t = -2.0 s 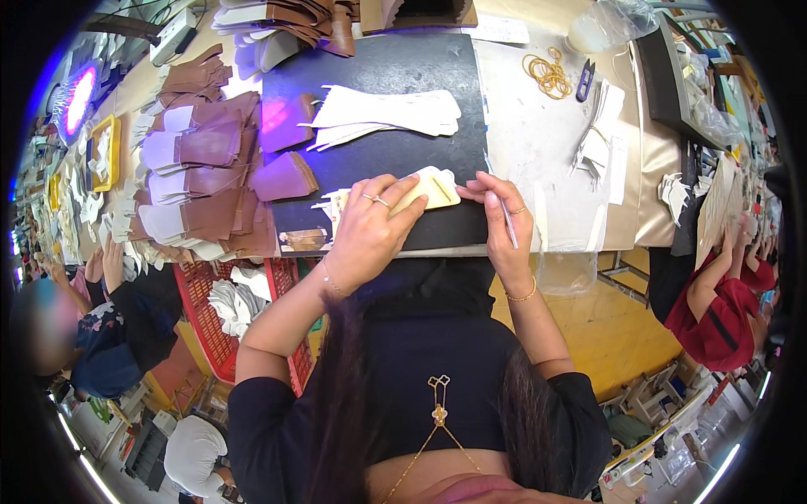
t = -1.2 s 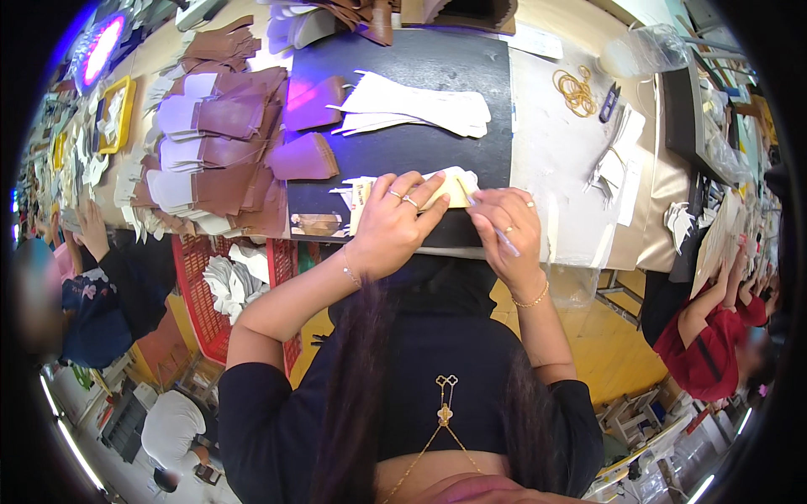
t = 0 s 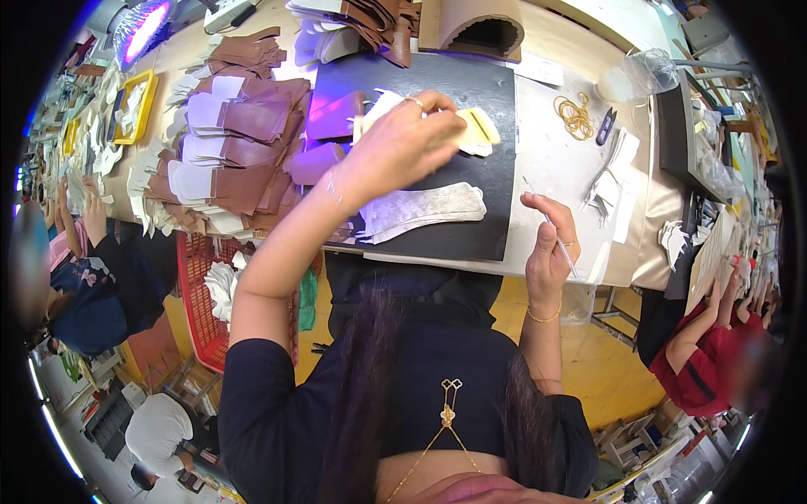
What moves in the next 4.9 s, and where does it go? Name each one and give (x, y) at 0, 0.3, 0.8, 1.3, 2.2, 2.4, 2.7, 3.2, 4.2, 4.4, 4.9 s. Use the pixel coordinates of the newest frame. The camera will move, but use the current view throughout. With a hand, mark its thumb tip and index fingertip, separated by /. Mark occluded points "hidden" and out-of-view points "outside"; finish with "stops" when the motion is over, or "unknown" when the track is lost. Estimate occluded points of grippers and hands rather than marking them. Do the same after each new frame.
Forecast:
yellow card template: (464, 127) (415, 158) (460, 207) (463, 215) (441, 198) (441, 198) (442, 197) (442, 196) (428, 123) (440, 121) (447, 203)
thin white marking pen: (552, 229) (557, 216) (581, 240) (582, 243) (540, 231) (526, 235) (523, 229) (499, 225) (503, 233) (521, 236) (525, 233)
white flared leather piece: (462, 141) (428, 123) (428, 123) (428, 123) (428, 123) (428, 123) (428, 123) (428, 123) hidden hidden hidden
white flared leather piece: (420, 205) (420, 205) (420, 205) (420, 205) (420, 205) (420, 205) (420, 205) (420, 205) (458, 97) (455, 111) (423, 121)
left hand: (448, 150)/(455, 133) (474, 203)/(486, 188) (399, 171)/(414, 172) (404, 178)/(418, 181) (429, 217)/(435, 202) (431, 216)/(436, 201) (432, 217)/(438, 202) (436, 219)/(442, 203) (427, 146)/(427, 120) (438, 146)/(444, 130) (438, 225)/(447, 207)
right hand: (543, 218)/(533, 196) (533, 194)/(537, 180) (542, 207)/(552, 205) (542, 209)/(553, 205) (516, 203)/(515, 195) (504, 207)/(501, 197) (505, 204)/(497, 188) (474, 204)/(476, 203) (490, 220)/(484, 201) (508, 221)/(502, 201) (515, 216)/(505, 201)

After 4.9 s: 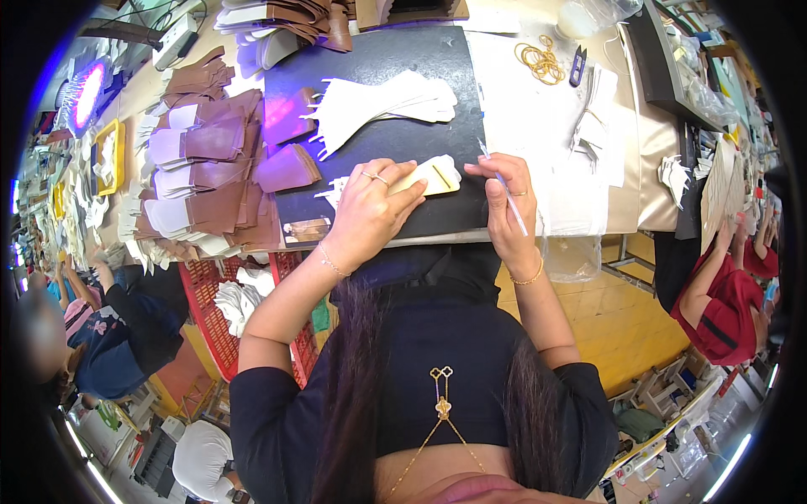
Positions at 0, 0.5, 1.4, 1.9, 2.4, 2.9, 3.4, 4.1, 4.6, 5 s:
yellow card template: (421, 178) (420, 178) (413, 189) (417, 192) (370, 96) (421, 178) (422, 177) (418, 179) (422, 185) (419, 199)
thin white marking pen: (507, 194) (479, 207) (487, 189) (483, 190) (481, 194) (511, 195) (506, 193) (475, 196) (506, 187) (499, 183)
white flared leather piece: (335, 195) (335, 195) (410, 180) (414, 183) (394, 63) (373, 101) stops
white flared leather piece: hidden hidden hidden hidden (446, 162) (446, 162) (446, 162) (446, 162) (338, 199) (337, 197)
left hand: (416, 202)/(422, 182) (419, 200)/(423, 182) (411, 206)/(421, 190) (408, 208)/(428, 187) (370, 124)/(365, 83) (416, 200)/(420, 173) (415, 196)/(418, 181) (421, 198)/(423, 181) (420, 203)/(423, 190) (412, 214)/(415, 201)
right hand: (491, 178)/(479, 163) (448, 187)/(449, 183) (470, 177)/(459, 161) (462, 178)/(457, 159) (459, 184)/(457, 165) (498, 176)/(482, 163) (490, 175)/(475, 162) (450, 178)/(451, 178) (488, 170)/(471, 159) (479, 173)/(462, 159)

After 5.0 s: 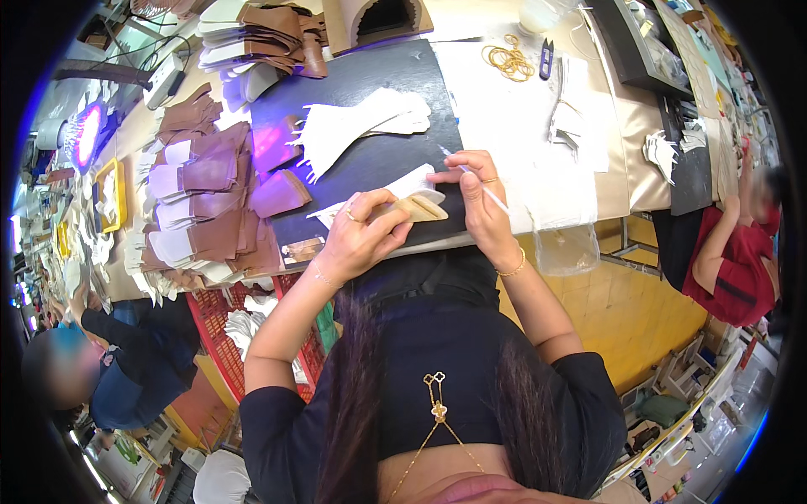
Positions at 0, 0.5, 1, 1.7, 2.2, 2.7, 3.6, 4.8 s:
yellow card template: (406, 209) (346, 123) (392, 192) (406, 189) (406, 192) (394, 184) (391, 168) (409, 187)
thin white marking pen: (479, 184) (458, 203) (510, 191) (491, 193) (441, 228) (479, 201) (492, 203) (447, 230)
white flared leather piece: (328, 215) (366, 99) (348, 124) (348, 124) (348, 124) (348, 124) hidden hidden
white flared leather piece: hidden (325, 216) (325, 216) (325, 216) (325, 216) (421, 165) (345, 129) (345, 129)
left hand: (401, 224)/(402, 211) (347, 147)/(341, 125) (378, 192)/(384, 171) (405, 214)/(405, 197) (407, 212)/(407, 195) (398, 199)/(393, 178) (390, 190)/(386, 170) (410, 206)/(409, 193)
right hand: (458, 176)/(441, 166) (437, 190)/(426, 172) (491, 168)/(470, 155) (467, 180)/(453, 176) (424, 206)/(426, 199) (459, 187)/(447, 174) (466, 184)/(465, 165) (426, 213)/(429, 212)

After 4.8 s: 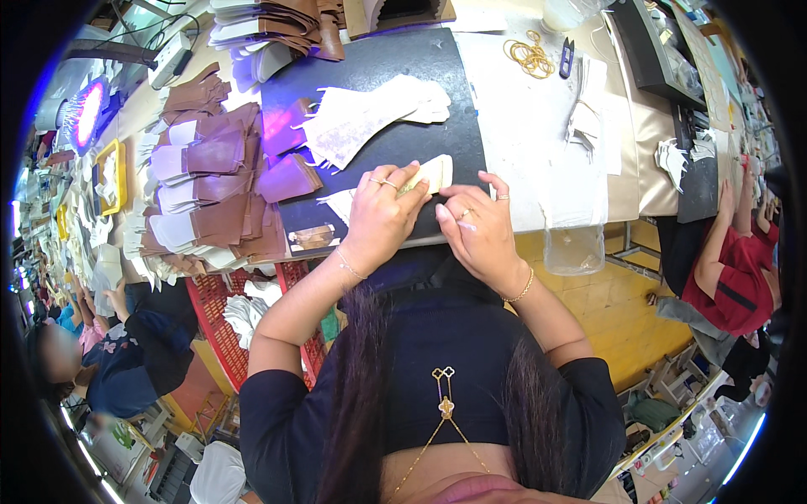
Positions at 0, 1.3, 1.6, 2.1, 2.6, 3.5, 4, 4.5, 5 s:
yellow card template: (424, 178) (411, 170) (360, 168) (283, 130) (379, 90) (407, 181) (410, 177) (410, 171) (412, 164)
thin white marking pen: (462, 223) (474, 209) (454, 218) (448, 213) (485, 196) (460, 202) (455, 198) (445, 192) (443, 189)
white flared leather piece: (339, 203) (435, 178) (385, 159) (312, 131) (393, 109) (364, 116) stops
left hand: (423, 197)/(423, 183) (416, 189)/(411, 162) (363, 186)/(352, 153) (296, 159)/(274, 120) (377, 112)/(373, 88) (398, 198)/(400, 178) (397, 195)/(405, 178) (398, 188)/(406, 172) (416, 207)/(408, 167)
right hand: (441, 205)/(444, 205) (451, 195)/(450, 173) (430, 203)/(434, 182) (429, 200)/(432, 180) (462, 183)/(468, 165) (442, 188)/(450, 170) (437, 184)/(446, 167) (430, 180)/(438, 163) (429, 176)/(435, 161)

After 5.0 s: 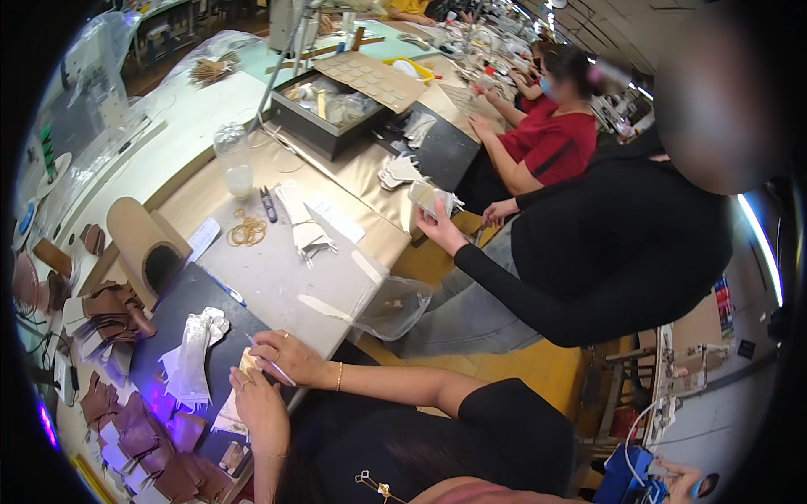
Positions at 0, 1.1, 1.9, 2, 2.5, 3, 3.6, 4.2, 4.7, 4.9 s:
yellow card template: (248, 365) (254, 366) (254, 372) (255, 370) (256, 369) (258, 368) (258, 367) (245, 379) (234, 382) (194, 382)
thin white marking pen: (274, 365) (296, 333) (298, 350) (298, 350) (289, 369) (294, 369) (289, 340) (289, 339) (279, 343) (280, 347)
white flared leather piece: (221, 423) (221, 423) (221, 423) (221, 423) (221, 423) (221, 423) (221, 423) (253, 358) (233, 358) (198, 355)
left hand: (276, 389)/(248, 370) (265, 379)/(255, 370) (265, 386)/(254, 375) (266, 383)/(256, 374) (266, 380)/(258, 371) (268, 381)/(260, 372) (271, 378)/(256, 363) (260, 384)/(233, 368) (251, 390)/(223, 369) (211, 386)/(184, 366)
right hand: (259, 365)/(252, 353) (279, 329)/(271, 331) (279, 349)/(272, 347) (280, 350)/(272, 347) (269, 366)/(265, 362) (273, 370)/(269, 367) (274, 342)/(264, 337) (272, 336)/(263, 334) (262, 340)/(253, 342) (261, 345)/(254, 346)

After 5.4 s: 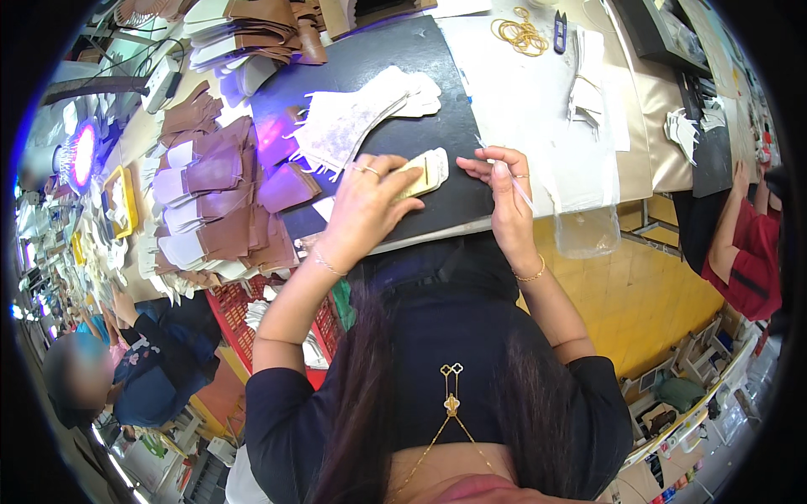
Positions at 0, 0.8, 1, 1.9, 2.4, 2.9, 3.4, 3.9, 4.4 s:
yellow card template: (414, 176) (421, 176) (420, 177) (392, 176) (302, 110) (418, 172) stops
thin white marking pen: (511, 178) (490, 197) (464, 211) (481, 190) (470, 200) (496, 188) (468, 207) (478, 218) (492, 186)
white flared leather piece: (439, 164) (439, 164) (439, 164) (415, 150) (327, 78) (349, 115) stops
white flared leather piece: hidden hidden hidden hidden (335, 207) (335, 207) (335, 207) (335, 207) (434, 159)
left hand: (415, 201)/(412, 166) (416, 202)/(414, 186) (417, 201)/(416, 186) (400, 189)/(389, 161) (318, 135)/(304, 113) (416, 195)/(416, 179) (421, 195)/(420, 180) (422, 195)/(419, 178) (418, 198)/(415, 164)
right hand: (498, 163)/(482, 150) (468, 178)/(460, 173) (444, 192)/(443, 183) (459, 175)/(453, 162) (453, 178)/(446, 166) (480, 170)/(470, 157) (449, 184)/(444, 176) (452, 199)/(448, 191) (474, 170)/(464, 157)

